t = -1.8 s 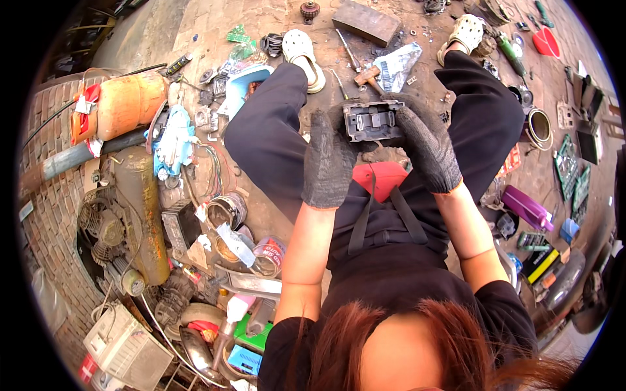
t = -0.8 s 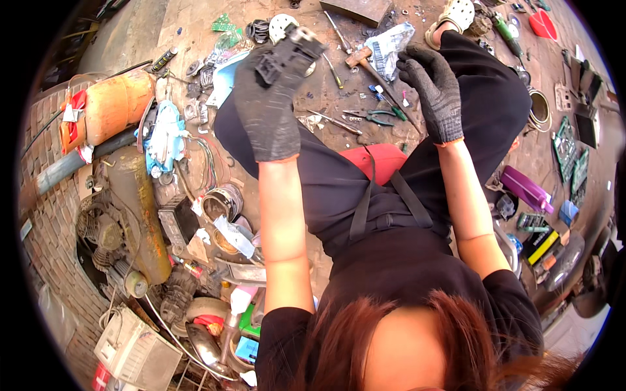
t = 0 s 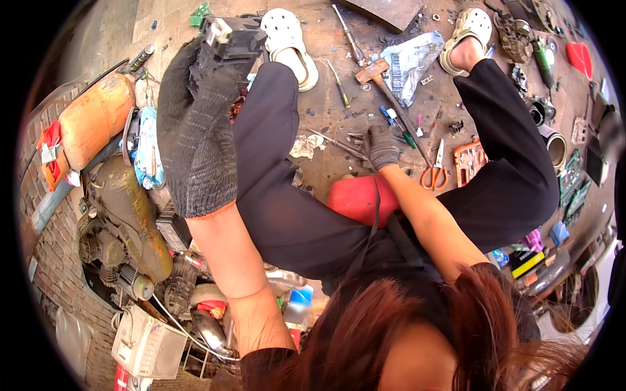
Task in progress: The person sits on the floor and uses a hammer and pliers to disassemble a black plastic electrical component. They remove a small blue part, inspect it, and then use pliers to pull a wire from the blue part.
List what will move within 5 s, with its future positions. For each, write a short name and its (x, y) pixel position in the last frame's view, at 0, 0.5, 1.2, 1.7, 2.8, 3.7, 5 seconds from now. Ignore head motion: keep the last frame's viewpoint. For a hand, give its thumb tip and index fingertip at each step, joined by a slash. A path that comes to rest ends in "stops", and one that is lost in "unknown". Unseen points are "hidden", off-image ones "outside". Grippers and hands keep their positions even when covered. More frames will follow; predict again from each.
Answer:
black plastic electrical housing: (233, 42) outside outside stops
hammer: (388, 95) (384, 95) (402, 88) (412, 83) (445, 57) (536, 12) outside
large screwdriver with brown handle: (349, 37) (348, 34) (346, 32) (312, 23) outside outside outside
left hand: (229, 65)/(209, 42) outside (360, 50)/(345, 51) (321, 23)/(312, 20) outside outside outside
right hand: (366, 139)/(372, 130) (391, 114)/(404, 114) (391, 107)/(409, 109) (401, 92)/(402, 103) (439, 63)/(433, 73) (527, 25)/(494, 31) (465, 7)/(450, 25)

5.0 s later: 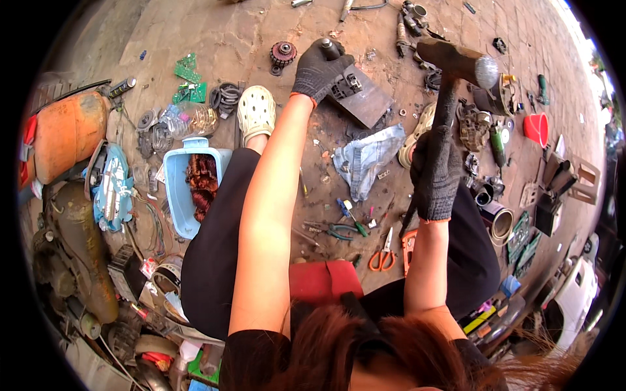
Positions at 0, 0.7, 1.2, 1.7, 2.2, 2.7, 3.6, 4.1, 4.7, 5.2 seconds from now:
black plastic electrical housing: (345, 85) (341, 155) (348, 152) hidden hidden hidden hidden hidden (392, 333) (393, 318)
hammer: (445, 106) (374, 163) (380, 160) stops
large screwdriver with brown handle: (329, 47) (296, 140) (298, 143) (320, 163) (313, 296) (338, 321) (329, 316) (311, 326) (301, 355) (299, 345)
small E-shaped metal core: hidden (347, 82) (357, 80) (393, 160) (394, 312) (398, 336) (378, 356) (360, 366) (365, 389) (366, 377)
left hand: (351, 58)/(340, 53) (270, 118)/(278, 128) (268, 124)/(277, 132) (369, 171)/(362, 148) (372, 323)/(364, 317) (382, 351)/(383, 353) (384, 358)/(378, 335) (353, 382)/(356, 323) (360, 384)/(362, 368) (360, 366)/(366, 361)
right hand: (439, 130)/(421, 144) (373, 171)/(383, 163) (355, 85)/(352, 79) (400, 166)/(384, 144) (372, 306)/(386, 287) (414, 314)/(398, 297) (386, 362)/(384, 349) (399, 356)/(390, 347) (372, 378)/(392, 381) (370, 373)/(392, 369)

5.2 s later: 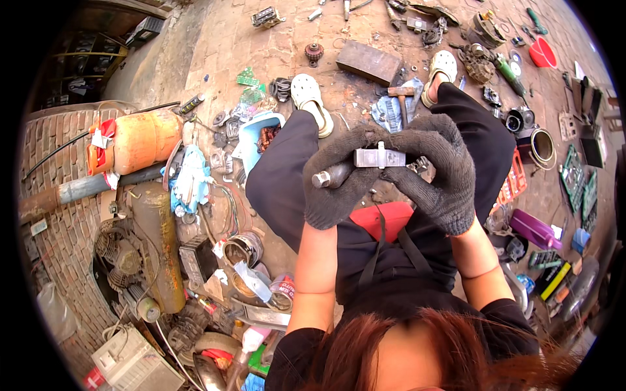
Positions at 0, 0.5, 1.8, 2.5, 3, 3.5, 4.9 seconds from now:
black plastic electrical housing: (421, 167) (408, 165) (340, 125) stops
large screwdriver with brown handle: (333, 177) (352, 145) hidden (370, 131) stops
small E-shaped metal core: (379, 157) (409, 110) (395, 127) (442, 107) hidden hidden hidden
left hand: (379, 167)/(370, 132) (329, 115)/(335, 112) (395, 135)/(393, 126) (368, 146)/(365, 139) (347, 136)/(343, 138) (347, 124)/(344, 124) (351, 135)/(347, 133)
right hand: (391, 175)/(398, 142) (425, 118)/(411, 116) (405, 135)/(406, 128) (456, 113)/(429, 102) (505, 134)/(497, 130) (482, 144)/(480, 146) (360, 137)/(360, 138)

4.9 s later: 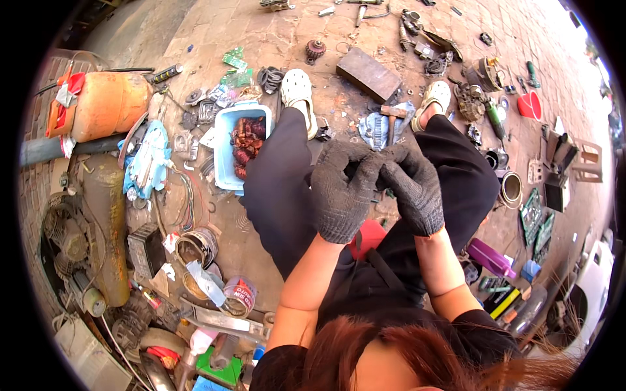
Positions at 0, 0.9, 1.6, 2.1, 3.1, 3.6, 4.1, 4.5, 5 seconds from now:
left hand: (374, 160)/(370, 157) (381, 165)/(380, 162) (379, 169)/(377, 165) (380, 163)/(377, 159) (379, 158)/(377, 152) (401, 157)/(397, 141) (428, 208)/(424, 196) (428, 210)/(429, 204) (431, 210)/(433, 202)
right hand: (382, 164)/(379, 164) (394, 87)/(399, 89) (385, 98)/(390, 100) (391, 85)/(396, 89) (390, 80)/(391, 85) (422, 148)/(407, 154) (427, 212)/(415, 197) (439, 215)/(432, 239) (442, 209)/(419, 216)

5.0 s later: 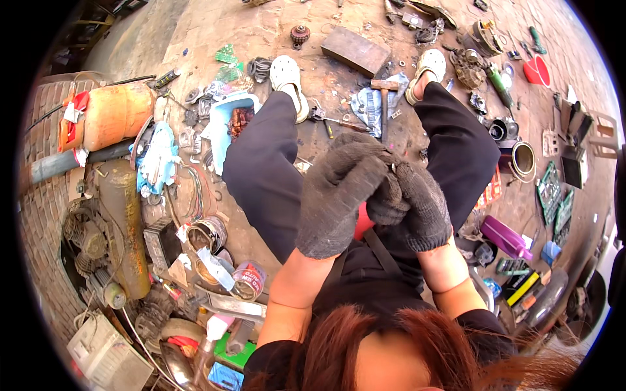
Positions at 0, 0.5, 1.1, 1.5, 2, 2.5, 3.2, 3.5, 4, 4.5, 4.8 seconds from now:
left hand: (382, 170)/(387, 161) (268, 74)/(264, 67) (247, 67)/(243, 66) (242, 68)/(242, 66) (251, 63)/(245, 64) (270, 29)/(270, 31) (454, 77)/(455, 60) (358, 61)/(356, 53) (350, 76)/(346, 70) (334, 73)/(330, 66) (314, 120)/(313, 120)
right hand: (404, 171)/(378, 179) (384, 97)/(394, 77) (431, 91)/(437, 79) (426, 83)/(437, 82) (420, 95)/(438, 96) (395, 84)/(400, 72) (481, 98)/(476, 90) (488, 141)/(484, 139) (484, 145)/(481, 144) (488, 149)/(486, 149) (552, 138)/(547, 131)

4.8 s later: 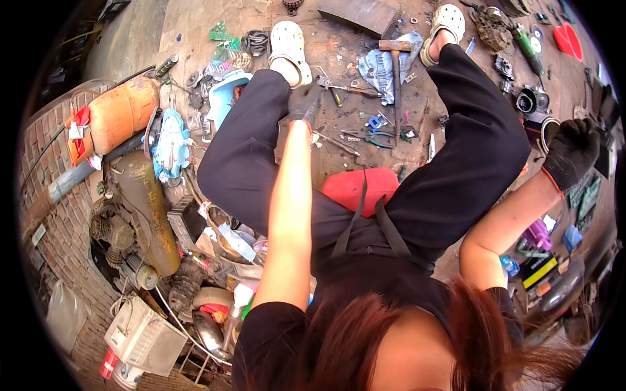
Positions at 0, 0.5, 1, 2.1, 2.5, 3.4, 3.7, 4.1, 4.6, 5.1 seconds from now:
black plastic electrical housing: (322, 83) (322, 83) hidden (274, 140) (255, 115) (295, 154) (323, 115) (366, 94) outside outside
large screwdriver with brown handle: (359, 91) (359, 91) (374, 78) (345, 114) (384, 123) (386, 123) (365, 95) (394, 22) outside (380, 99)
left hand: (318, 90)/(317, 89) (344, 104)/(321, 102) (357, 91)/(349, 77) (283, 137)/(276, 120) (214, 105)/(250, 88) (246, 145)/(288, 111) (295, 119)/(310, 116) (292, 116)/(298, 117) (311, 118)/(311, 115) (346, 125)/(354, 125)
right hand: (588, 133)/(583, 122) (461, 71)/(448, 72) (379, 78)/(380, 74) (344, 158)/(339, 144) (352, 178)/(342, 167) (318, 183)/(337, 118) (331, 134)/(342, 106) (372, 84)/(371, 96) outside (370, 80)/(366, 87)

